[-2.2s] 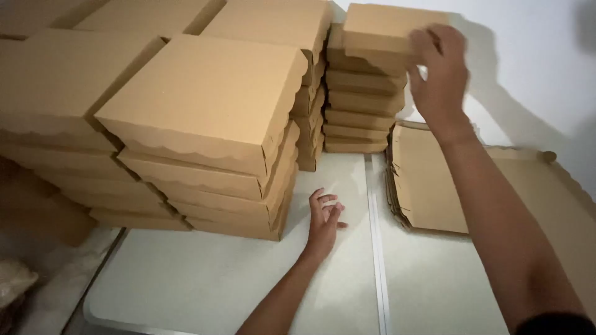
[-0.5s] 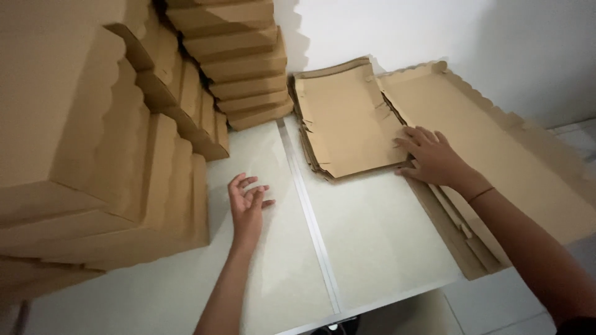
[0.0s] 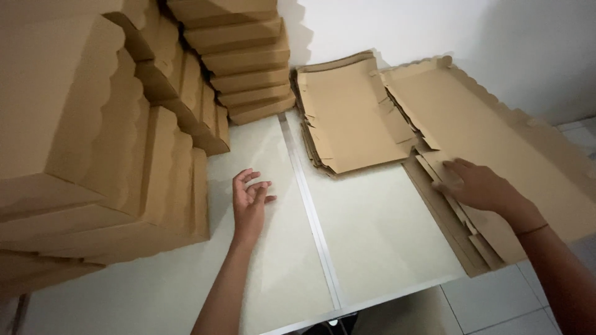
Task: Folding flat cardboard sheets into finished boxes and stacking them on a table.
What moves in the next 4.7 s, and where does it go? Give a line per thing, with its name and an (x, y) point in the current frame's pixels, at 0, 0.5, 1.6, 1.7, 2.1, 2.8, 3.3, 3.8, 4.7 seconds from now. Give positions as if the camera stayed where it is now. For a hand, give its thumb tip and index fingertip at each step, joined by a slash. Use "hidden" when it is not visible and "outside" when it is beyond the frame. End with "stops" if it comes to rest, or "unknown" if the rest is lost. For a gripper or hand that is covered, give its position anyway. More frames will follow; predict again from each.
stack of small flat cardboard sheets: (352, 114) (352, 114) (355, 104) (354, 109) (355, 108) (462, 17) (413, 105) stops
left hand: (262, 184)/(253, 171) (267, 184)/(257, 171) (268, 185)/(257, 171) (268, 187)/(258, 173) (269, 187)/(259, 174) (268, 186)/(264, 176) stops
right hand: (433, 184)/(443, 163) (372, 176)/(367, 140) (380, 138)/(369, 131) (370, 148)/(361, 142) (368, 147)/(358, 137) (500, 72)/(488, 77) (408, 164)/(407, 141) (409, 150)/(406, 139) (450, 158)/(444, 144)

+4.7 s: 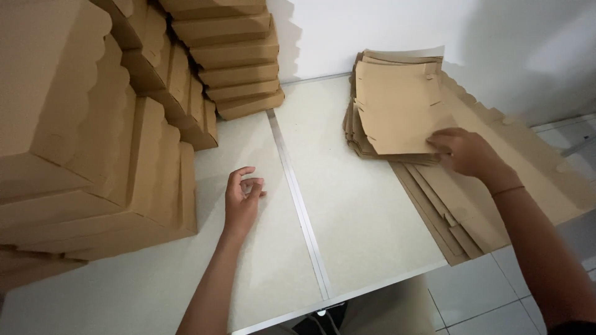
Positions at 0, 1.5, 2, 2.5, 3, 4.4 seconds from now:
stack of small flat cardboard sheets: (397, 108) (400, 104) (400, 99) (412, 90) (405, 98) (403, 102)
right hand: (433, 155)/(427, 142) (385, 158)/(383, 135) (391, 143)/(383, 128) (422, 119)/(413, 103) (425, 138)/(408, 126) (349, 156)/(347, 148)

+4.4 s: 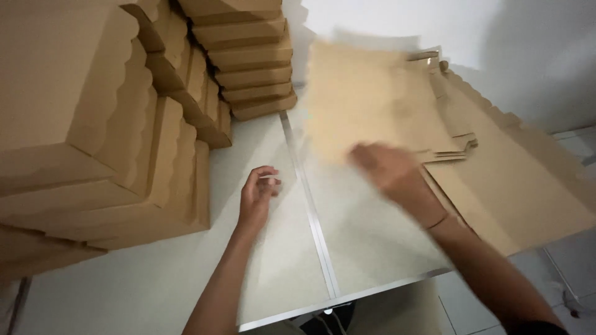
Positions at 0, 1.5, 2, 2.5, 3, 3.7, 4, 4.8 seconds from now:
foldable cardboard box blank: (365, 100) (279, 165) (276, 171) (289, 165) (279, 171) (264, 189) (264, 191) (264, 196)
left hand: (274, 178)/(273, 168) (317, 207)/(309, 193) (297, 196)/(301, 190) (293, 192)/(296, 183) (299, 198)/(300, 191) (300, 194)/(301, 189) (302, 195)/(303, 191) (296, 198)/(280, 177)
right hand: (359, 157)/(357, 150) (324, 177)/(322, 162) (321, 182)/(319, 161) (317, 183)/(324, 169) (317, 183)/(315, 170) (310, 192)/(305, 185) (311, 190)/(318, 186) (315, 188)/(309, 170)

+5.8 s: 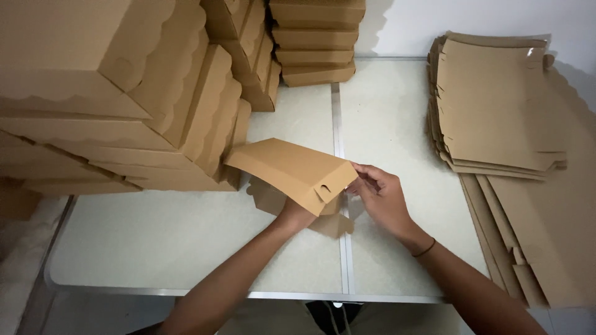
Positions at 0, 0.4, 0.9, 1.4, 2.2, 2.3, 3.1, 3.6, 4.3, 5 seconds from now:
foldable cardboard box blank: (296, 179) (296, 180) (295, 175) (287, 173) (288, 167) (289, 167) (291, 164) (294, 163) (303, 160) (313, 150)
left hand: (296, 194)/(289, 174) (293, 199)/(288, 180) (328, 190)/(323, 168) (325, 183)/(315, 160) (326, 181)/(322, 174) (327, 179)/(323, 172) (331, 191)/(325, 171) (337, 187)/(333, 183) (355, 173)/(339, 147) (349, 172)/(343, 156)
right hand: (350, 177)/(346, 164) (353, 179)/(348, 170) (346, 179)/(345, 168) (338, 208)/(330, 200) (334, 189)/(336, 196) (333, 189)/(334, 196) (337, 188)/(336, 194) (338, 189)/(336, 193) (355, 172)/(356, 180) (363, 163)/(360, 168)

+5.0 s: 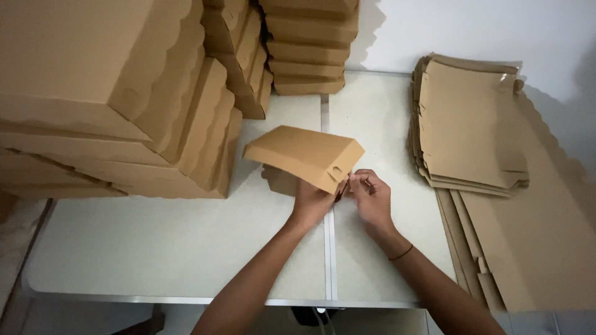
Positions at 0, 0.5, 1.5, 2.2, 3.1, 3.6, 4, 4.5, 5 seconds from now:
foldable cardboard box blank: (304, 161) (302, 162) (291, 176) (350, 159) (319, 146) (311, 158) stops
left hand: (338, 184)/(332, 168) (343, 182)/(332, 165) (346, 177)/(340, 163) (329, 197)/(336, 203) (330, 178)/(336, 171) (337, 179)/(339, 175) stops
right hand: (351, 176)/(348, 181) (349, 180)/(345, 180) (336, 195)/(343, 168) (408, 145)/(399, 148) (357, 182)/(358, 182) (357, 182)/(367, 160) (354, 182)/(362, 162) (354, 180)/(365, 170) (359, 179)/(362, 171)

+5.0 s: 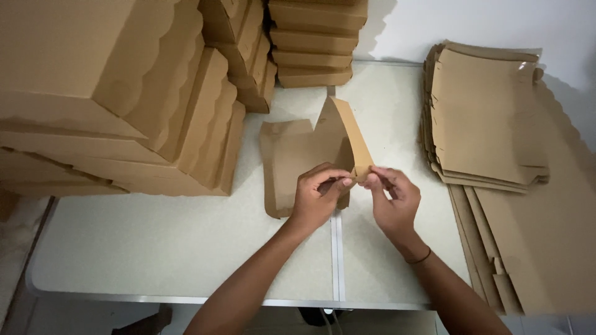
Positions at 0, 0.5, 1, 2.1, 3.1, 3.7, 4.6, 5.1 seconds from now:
foldable cardboard box blank: (315, 155) (311, 156) (314, 155) (306, 144) (322, 147) (327, 152) (359, 175) (308, 160)
left hand: (349, 177)/(351, 175) (347, 179)/(350, 179) (350, 181)/(354, 181) (333, 169)/(332, 171) (350, 177)/(346, 181) (348, 187)/(346, 195) (317, 176)/(333, 164) (345, 186)/(343, 186)
right hand: (369, 177)/(373, 168) (362, 177)/(367, 168) (374, 170)/(378, 169) (351, 184)/(344, 177) (358, 179)/(360, 174) (359, 182)/(361, 182) (424, 150)/(417, 156) (365, 185)/(363, 185)

